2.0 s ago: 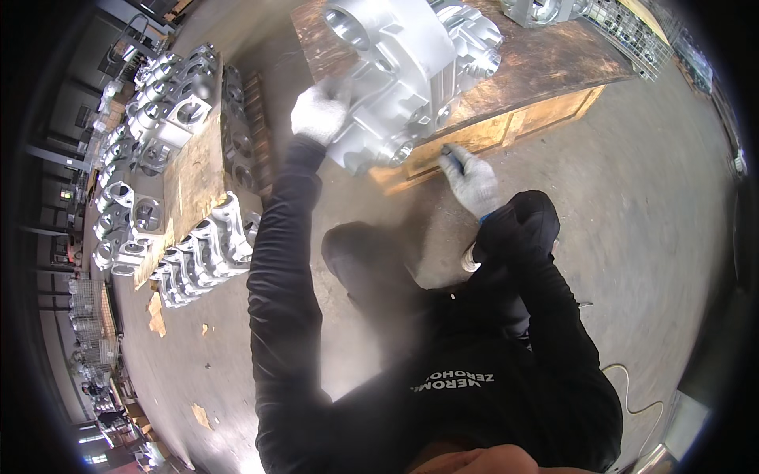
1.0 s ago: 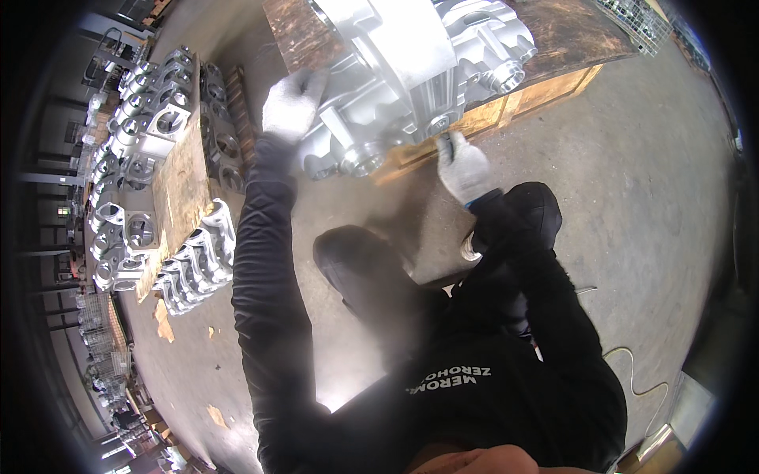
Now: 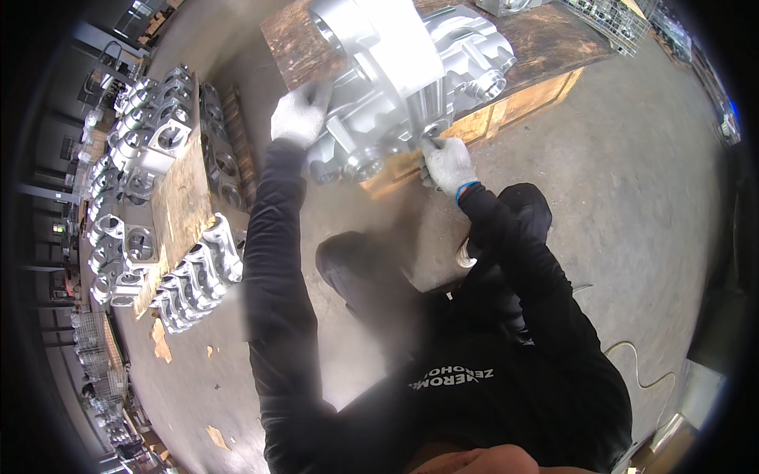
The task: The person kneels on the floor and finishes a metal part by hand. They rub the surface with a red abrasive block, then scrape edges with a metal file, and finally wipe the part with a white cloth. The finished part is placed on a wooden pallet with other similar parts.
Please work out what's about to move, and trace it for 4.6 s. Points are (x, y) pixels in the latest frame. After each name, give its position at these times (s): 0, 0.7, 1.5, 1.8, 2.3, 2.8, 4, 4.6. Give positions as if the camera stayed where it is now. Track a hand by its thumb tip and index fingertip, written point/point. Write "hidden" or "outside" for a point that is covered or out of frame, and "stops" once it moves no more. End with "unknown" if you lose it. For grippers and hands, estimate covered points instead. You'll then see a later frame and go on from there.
silver cast metal housing: (394, 92) (397, 95) (395, 84) (394, 87) (389, 84) (387, 76) (413, 69) (413, 68)
blue-handled deburring tool: (429, 156) (456, 162) (500, 127) (515, 100) (499, 93) (491, 118) (498, 121) (474, 160)
left hand: (329, 83)/(322, 91) (329, 89)/(323, 95) (323, 94)/(318, 90) (316, 94)/(314, 91) (315, 93)/(313, 90) (315, 89)/(297, 86) outside outside
right hand: (422, 140)/(420, 154) (447, 134)/(443, 146) (490, 125)/(493, 112) (508, 96)/(513, 87) (489, 91)/(490, 85) (481, 123)/(485, 109) (495, 121)/(496, 105) (470, 152)/(472, 150)

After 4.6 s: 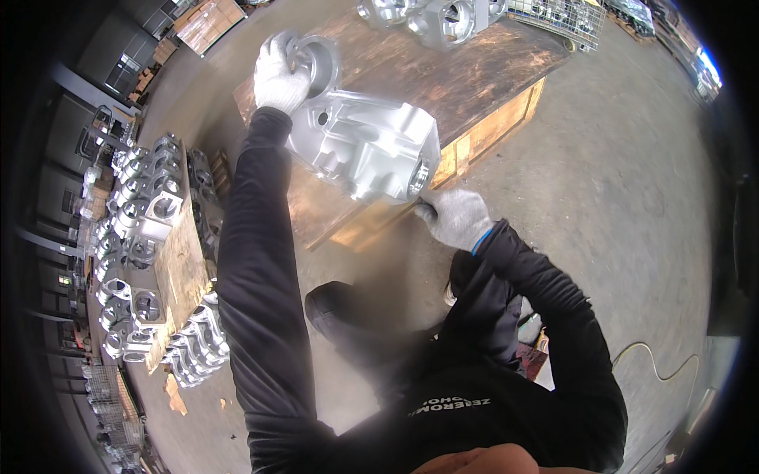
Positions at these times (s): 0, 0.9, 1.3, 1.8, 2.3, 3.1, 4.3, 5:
silver cast metal housing: (356, 133) (356, 134) (342, 137) (353, 128) (347, 131) (316, 165) (309, 176) (308, 184)
blue-handled deburring tool: (428, 210) (456, 128) (359, 82) (364, 71) (368, 60) hidden (360, 159) (391, 196)
left hand: (296, 61)/(293, 34) (304, 46)/(281, 38) (299, 42)/(305, 33) (288, 42)/(300, 33) (293, 50)/(295, 36) (269, 74)/(268, 59) (275, 76)/(269, 65) (292, 153)/(295, 133)
right hand: (422, 204)/(425, 201) (450, 140)/(446, 123) (349, 82)/(356, 70) (308, 81)/(321, 66) (353, 67)/(361, 59) (374, 161)/(376, 160) (359, 157)/(348, 141) (394, 215)/(382, 201)

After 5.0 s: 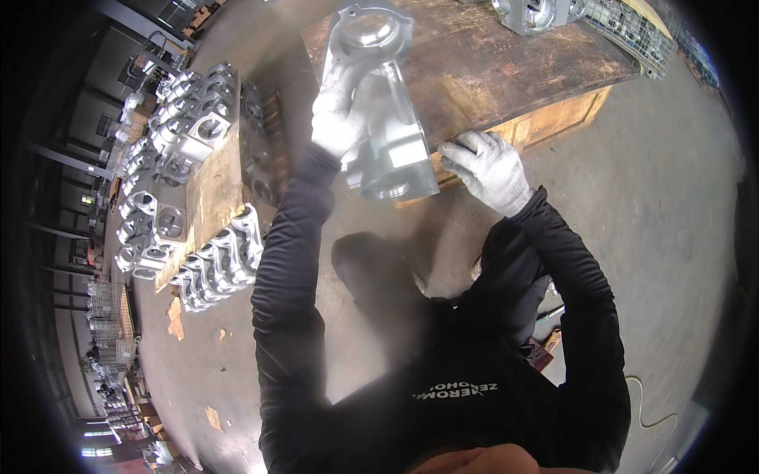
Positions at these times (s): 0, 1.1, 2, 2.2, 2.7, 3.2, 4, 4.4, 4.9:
silver cast metal housing: (382, 113) (373, 104) (398, 108) (398, 108) (391, 117) (389, 121) (392, 113) (427, 76) (429, 75)
blue-handled deburring tool: (457, 147) hidden (430, 175) (428, 176) (432, 180) (440, 219) (452, 218) (510, 154) (497, 144)
left hand: (372, 80)/(380, 62) (422, 130)/(420, 129) (438, 144)/(431, 158) (437, 142)/(431, 158) (435, 145)/(432, 156) (436, 145)/(438, 146) (446, 128)/(431, 142) (496, 52)/(477, 71) (490, 49)/(472, 69)
right hand: (455, 166)/(447, 149) (447, 199)/(447, 187) (419, 179)/(420, 172) (418, 179)/(422, 171) (426, 178)/(422, 174) (432, 220)/(439, 209) (439, 207)/(442, 208) (504, 139)/(500, 145) (491, 143)/(497, 136)

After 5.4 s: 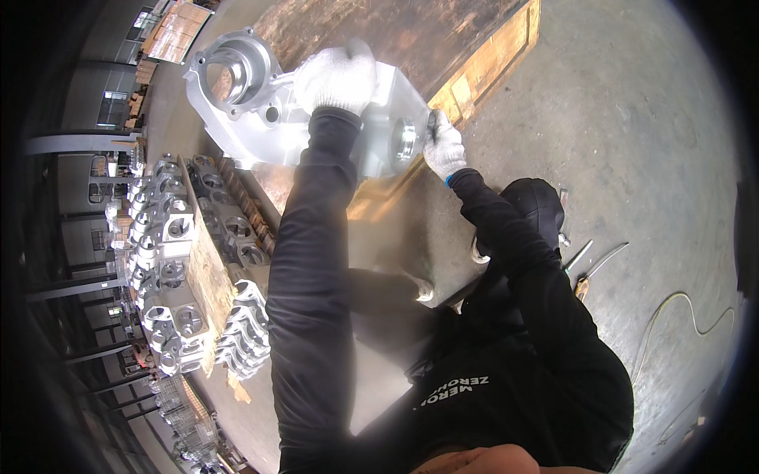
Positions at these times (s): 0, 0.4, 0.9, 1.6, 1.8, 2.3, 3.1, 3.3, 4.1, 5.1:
silver cast metal housing: (304, 116) (304, 114) (304, 115) (305, 108) (305, 108) (300, 107) (311, 103) (310, 112) (309, 138) (276, 152)
blue-handled deburring tool: (432, 127) (435, 130) (424, 162) (442, 135) (448, 136) (487, 107) (457, 71) (457, 88) (443, 179) (368, 44)
left hand: (351, 43)/(355, 76) (361, 40)/(361, 70) (356, 37)/(358, 67) (369, 48)/(362, 68) (370, 51)/(365, 69) (373, 49)/(369, 61) (292, 104)/(223, 111) (289, 102)/(220, 108) (284, 132)/(217, 120) (295, 189)/(262, 168)
right hand: (428, 131)/(427, 117) (427, 130)/(429, 122) (419, 169)/(422, 161) (429, 156)/(435, 144) (432, 152)/(435, 140) (454, 126)/(460, 105) (411, 76)/(414, 86) (411, 100)/(412, 109) (387, 201)/(391, 180) (303, 83)/(311, 40)

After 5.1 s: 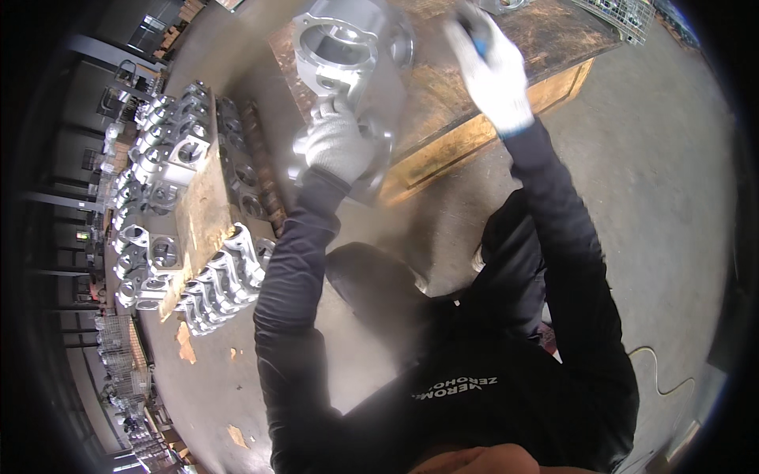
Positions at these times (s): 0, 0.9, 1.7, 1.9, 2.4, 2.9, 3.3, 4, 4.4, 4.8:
silver cast metal housing: (353, 95) (341, 89) (385, 73) (390, 84) (386, 96) (372, 82) stops
blue-handled deburring tool: (477, 40) (376, 44) (556, 269) (547, 280) (526, 304) hidden hidden hidden hidden hidden
red abrasive sheet: (551, 348) (551, 348) (551, 348) (551, 348) (536, 337) (633, 217) (470, 194) (401, 214) (399, 225) (411, 187)
left hand: (366, 130)/(343, 99) (358, 132)/(342, 94) (425, 110)/(415, 68) (413, 108)/(404, 69) (408, 104)/(397, 66) (457, 161)/(449, 124) (441, 206)/(442, 187) (431, 210)/(421, 195) (425, 206)/(427, 193) (378, 158)/(352, 143)
right hand: (442, 39)/(456, 14) (352, 43)/(363, 12) (554, 259)/(558, 261) (536, 300)/(542, 308) (530, 357)/(535, 360) (642, 241)/(643, 234) (528, 162)/(523, 156) (434, 204)/(441, 198) (430, 219)/(423, 211) (453, 178)/(441, 158)

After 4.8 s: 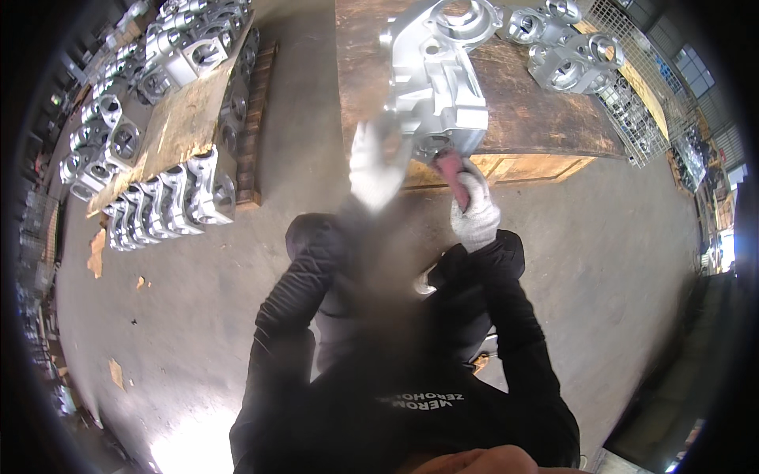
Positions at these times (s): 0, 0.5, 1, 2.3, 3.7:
silver cast metal housing: (436, 77) (435, 77) (446, 70) (455, 80) (436, 82)
red abrasive sheet: (452, 175) (481, 145) (471, 152) (518, 53) (466, 20)
left hand: (413, 142)/(398, 118) (499, 121)/(493, 111) (519, 112)/(510, 104) outside outside
right hand: (459, 193)/(461, 170) (474, 181)/(460, 160) (451, 172)/(451, 154) (525, 86)/(513, 59) (460, 26)/(452, 26)

